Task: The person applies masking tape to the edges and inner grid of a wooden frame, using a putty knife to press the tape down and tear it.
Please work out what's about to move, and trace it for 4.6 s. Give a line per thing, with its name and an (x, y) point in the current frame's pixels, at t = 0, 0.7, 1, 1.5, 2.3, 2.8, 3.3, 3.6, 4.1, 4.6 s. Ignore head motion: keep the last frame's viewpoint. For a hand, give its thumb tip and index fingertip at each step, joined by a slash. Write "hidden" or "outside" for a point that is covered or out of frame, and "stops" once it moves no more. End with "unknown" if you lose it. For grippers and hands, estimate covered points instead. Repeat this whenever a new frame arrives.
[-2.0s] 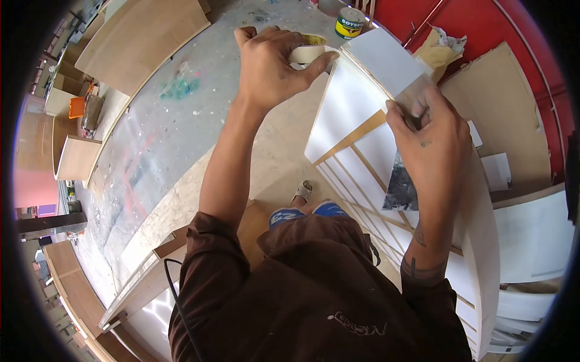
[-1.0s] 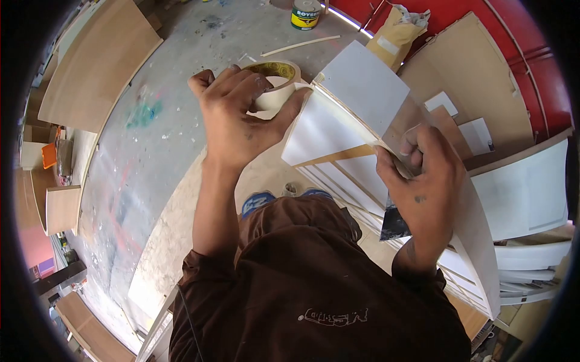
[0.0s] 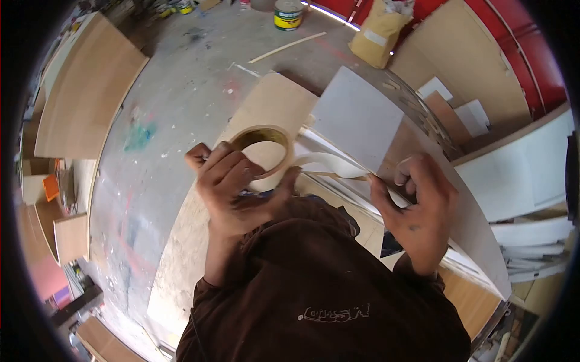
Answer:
roll of masking tape: (259, 157) (276, 163) (254, 141) (272, 159) (254, 156) (252, 155) (253, 145) (252, 131) (250, 136) (250, 142)
paint-stained metal putty knife: (391, 242) (394, 242) (398, 245) (398, 240) (346, 228) (343, 224) (338, 221) (340, 221) (340, 224) (337, 227)
left hand: (286, 170)/(263, 179) (287, 192)/(279, 173) (271, 174)/(249, 165) (259, 186)/(258, 179) (263, 188)/(256, 175) (261, 179)/(253, 172) (263, 168)/(255, 164) (264, 150)/(254, 146) (259, 158)/(250, 155) (261, 165)/(253, 160)

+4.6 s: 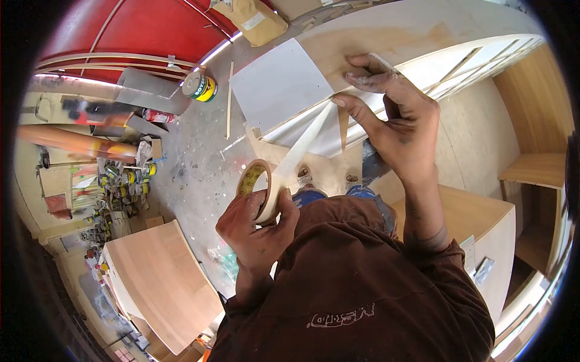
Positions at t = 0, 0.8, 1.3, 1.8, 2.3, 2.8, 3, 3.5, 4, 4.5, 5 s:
roll of masking tape: (258, 191) (248, 187) (245, 185) (243, 184) (238, 174) (261, 195) (265, 198) (239, 177) (238, 170) stops
left hand: (284, 192)/(274, 197) (273, 185)/(263, 191) (271, 181)/(261, 189) (267, 181)/(256, 187) (259, 162)/(248, 177) (292, 186)/(274, 220) (298, 189)/(280, 225) (263, 162)/(250, 201) (258, 154)/(245, 188) (259, 150)/(246, 184) (258, 149)/(246, 181)

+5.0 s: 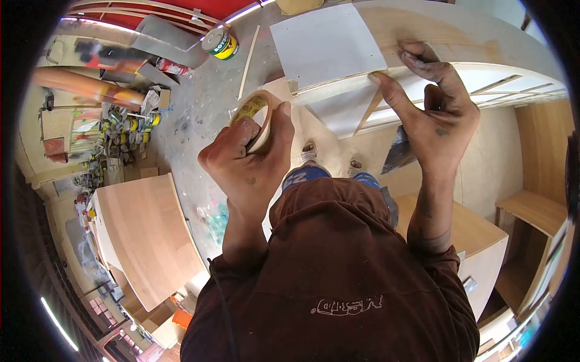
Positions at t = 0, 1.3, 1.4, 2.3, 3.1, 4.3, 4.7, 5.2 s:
roll of masking tape: (256, 121) (259, 123) (259, 125) (264, 129) (274, 128) stops
paint-stained metal putty knife: (400, 150) (352, 159) (346, 159) (347, 161) (352, 158) (373, 200) (373, 120) (338, 113)
left hand: (284, 107)/(263, 139) (284, 108)/(267, 130) (286, 112)/(269, 135) (291, 116)/(277, 134) (302, 117)/(282, 148) (300, 116)/(279, 150) (302, 115)/(281, 141) (301, 116)/(283, 141)
right hand: (380, 80)/(403, 60) (324, 92)/(364, 71) (316, 92)/(357, 74) (325, 90)/(355, 74) (323, 93)/(353, 76) (380, 201)/(375, 187) (375, 134)/(397, 111) (330, 123)/(340, 107)

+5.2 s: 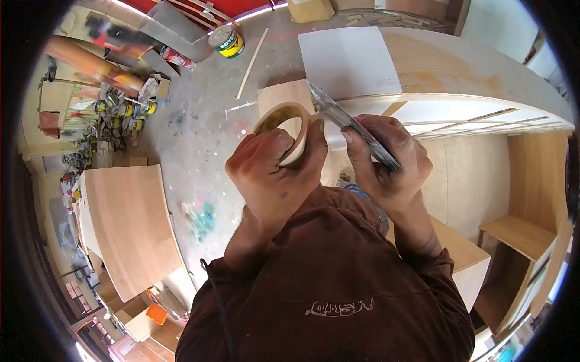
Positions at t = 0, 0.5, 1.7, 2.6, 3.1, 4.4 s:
roll of masking tape: (284, 133) (286, 131) (176, 136) (235, 135) hidden (289, 158)
paint-stained metal putty knife: (352, 126) (358, 124) (340, 123) (515, 127) (422, 170) (336, 217)
left hand: (314, 123)/(294, 145) (316, 122)/(292, 152) (135, 117)/(149, 191) (222, 120)/(220, 167) (280, 110)/(270, 119) (300, 161)/(296, 155)
right hand: (342, 134)/(356, 120) (350, 122)/(359, 106) (349, 130)/(355, 124) (517, 127)/(519, 126) (429, 167)/(423, 169) (339, 215)/(337, 217)

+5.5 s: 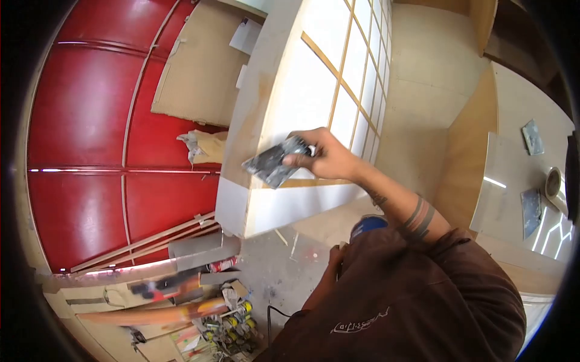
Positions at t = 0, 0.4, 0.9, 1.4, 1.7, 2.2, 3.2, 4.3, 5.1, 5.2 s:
paint-stained metal putty knife: (276, 161) (310, 54) outside outside outside outside outside outside outside outside
left hand: (348, 241)/(346, 245) (351, 223)/(347, 229) (365, 208)/(360, 217) (378, 145)/(376, 157) (386, 112)/(384, 125) (386, 58)/(386, 69) (395, 9)/(399, 18) outside (432, 2)/(438, 9) (431, 6)/(438, 12)
right hand: (284, 158)/(285, 151) (316, 48)/(314, 46) outside outside outside outside outside outside outside outside

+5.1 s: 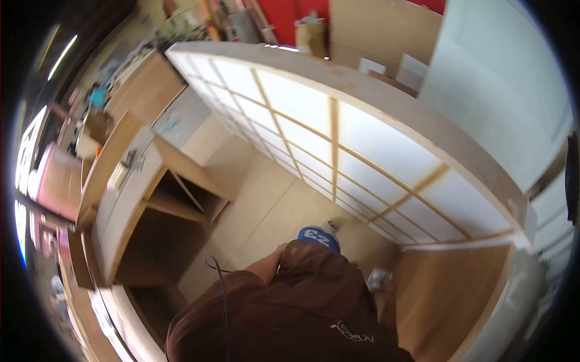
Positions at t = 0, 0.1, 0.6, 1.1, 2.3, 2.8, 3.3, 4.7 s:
roll of masking tape: hidden hidden (268, 196) (159, 210) (141, 180) (333, 212) (355, 219) (360, 245)
paint-stained metal putty knife: (379, 280) (379, 277) (377, 263) (344, 227) (350, 227) (345, 233) (338, 261) (368, 255)
left hand: (297, 244)/(289, 248) (294, 241)/(287, 244) (267, 211)/(275, 197) (129, 238)/(155, 217) (132, 169)/(126, 164) (330, 206)/(330, 211) (345, 223)/(349, 223) (361, 248)/(360, 246)
right hand: (384, 274)/(385, 272) (381, 284)/(381, 283) (374, 265)/(377, 263) (342, 225)/(346, 222) (349, 224)/(351, 228) (348, 235)/(357, 232) (341, 266)/(352, 265) (377, 249)/(369, 249)

